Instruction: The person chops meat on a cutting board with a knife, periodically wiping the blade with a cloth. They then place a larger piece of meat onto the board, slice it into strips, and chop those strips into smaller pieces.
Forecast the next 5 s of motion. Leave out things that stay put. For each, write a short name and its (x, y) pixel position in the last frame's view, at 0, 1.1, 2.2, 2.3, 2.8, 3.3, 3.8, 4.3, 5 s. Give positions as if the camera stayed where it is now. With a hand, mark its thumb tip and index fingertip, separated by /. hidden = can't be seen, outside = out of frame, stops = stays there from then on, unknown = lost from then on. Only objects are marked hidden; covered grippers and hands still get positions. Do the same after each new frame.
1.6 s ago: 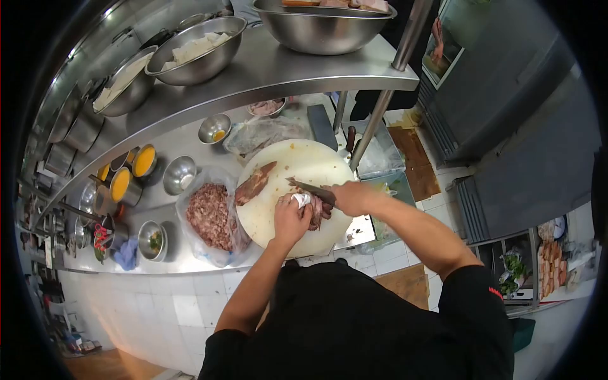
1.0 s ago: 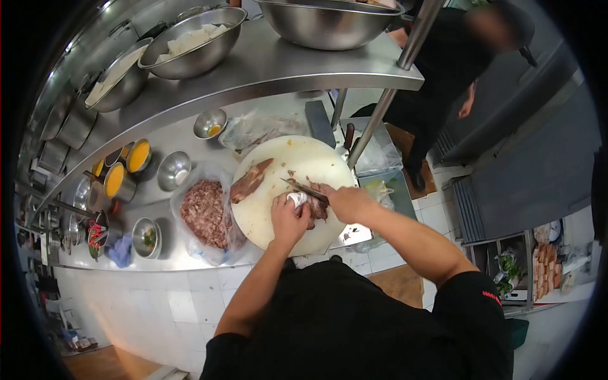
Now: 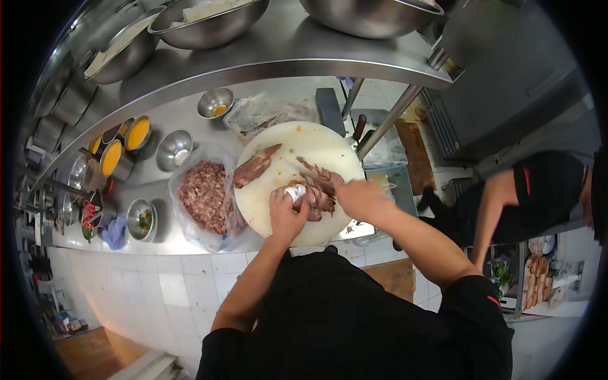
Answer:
kitchen knife: (320, 179) (319, 190) (308, 189) (309, 195) (306, 196) (303, 195) stops
left hand: (304, 195)/(299, 188) (301, 196)/(297, 187) (295, 197)/(291, 189) (297, 198)/(293, 189) (296, 201)/(292, 191) (293, 202)/(288, 193) (292, 204)/(288, 195) (291, 204)/(288, 196) (286, 203)/(283, 195)
right hand: (339, 194)/(344, 184) (355, 206)/(349, 189) (343, 202)/(340, 194) (341, 207)/(340, 202) (338, 207)/(337, 201) (335, 207)/(333, 201) (336, 210)/(334, 205) (333, 212)/(333, 210) (332, 207)/(332, 207)

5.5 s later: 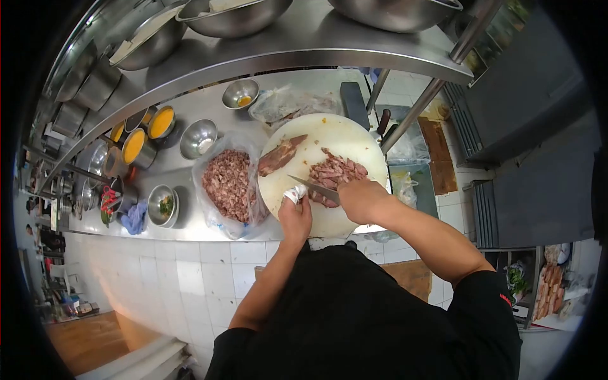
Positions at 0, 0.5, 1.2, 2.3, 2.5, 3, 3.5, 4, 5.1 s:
kitchen knife: (319, 189) (313, 185) (354, 152) (324, 163) (324, 178) (300, 174) (306, 187) (361, 143) (364, 163)
pile of cut meat: (333, 178) (333, 178) (333, 178) (333, 178) (333, 178) (333, 178) (333, 178) (343, 178) (335, 192)
left hand: (304, 193)/(301, 186) (307, 193)/(302, 183) (324, 204)/(303, 183) (304, 200)/(289, 188) (303, 199)/(288, 188) (288, 206)/(275, 197) (295, 214)/(279, 199) (343, 201)/(318, 151) (366, 211)/(346, 182)
right hand: (350, 201)/(351, 199) (335, 192)/(340, 187) (377, 166)/(376, 162) (355, 188)/(353, 177) (351, 190)/(347, 183) (326, 190)/(327, 181) (328, 200)/(338, 197) (374, 169)/(376, 162) (390, 181)/(379, 171)

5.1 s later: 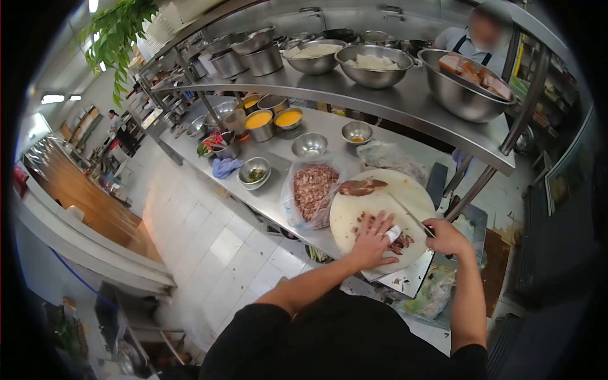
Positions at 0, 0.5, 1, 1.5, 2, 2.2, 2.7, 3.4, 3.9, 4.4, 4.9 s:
kitchen knife: (414, 218) (425, 228) (417, 222) (408, 221) (403, 215) (402, 211) (396, 213) (388, 208) (385, 211) (386, 214) (377, 215)
pile of cut meat: (384, 235) (380, 227) (383, 232) (382, 232) (382, 230) (384, 231) (382, 233) (378, 229) (378, 227) stops
left hand: (397, 257)/(395, 226) (404, 233)/(398, 217) (395, 225)/(403, 212) (394, 223)/(400, 212) (387, 216)/(392, 206) (386, 216)/(390, 208) (381, 217)/(386, 207) (375, 215)/(380, 205) (370, 216)/(375, 207) (369, 217)/(372, 208) (366, 219)/(368, 209)
right hand: (426, 241)/(422, 231) (430, 250)/(437, 241) (425, 240)/(431, 238) (413, 243)/(419, 242) (405, 233)/(415, 233) (405, 226)/(414, 226) (403, 230)/(410, 231) (395, 223)/(402, 224) (391, 229)/(397, 229) (389, 228)/(397, 234) (383, 228)/(388, 234)

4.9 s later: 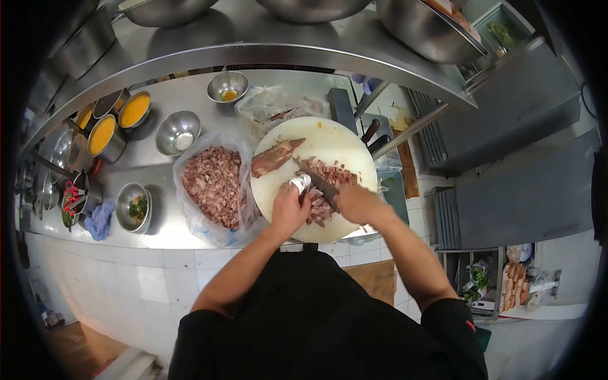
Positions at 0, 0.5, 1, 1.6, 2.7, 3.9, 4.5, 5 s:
kitchen knife: (320, 183) (315, 187) (322, 187) (323, 188) (308, 202) (342, 168) (332, 176) (322, 196)
pile of cut meat: (325, 190) (324, 188) (324, 189) (330, 187) (330, 185) (337, 188) stops
left hand: (307, 194)/(304, 181) (303, 197)/(301, 182) (314, 199)/(301, 181) (326, 223)/(315, 202) (312, 217)/(300, 207) (334, 197)/(314, 178) (327, 210)/(314, 193) (319, 212)/(311, 201)
right hand: (339, 197)/(343, 198) (337, 204)/(343, 205) (342, 202)/(351, 204) (354, 195)/(348, 186) (341, 205)/(336, 199) (366, 182)/(363, 175) (361, 188)/(356, 181) (350, 206)/(346, 201)

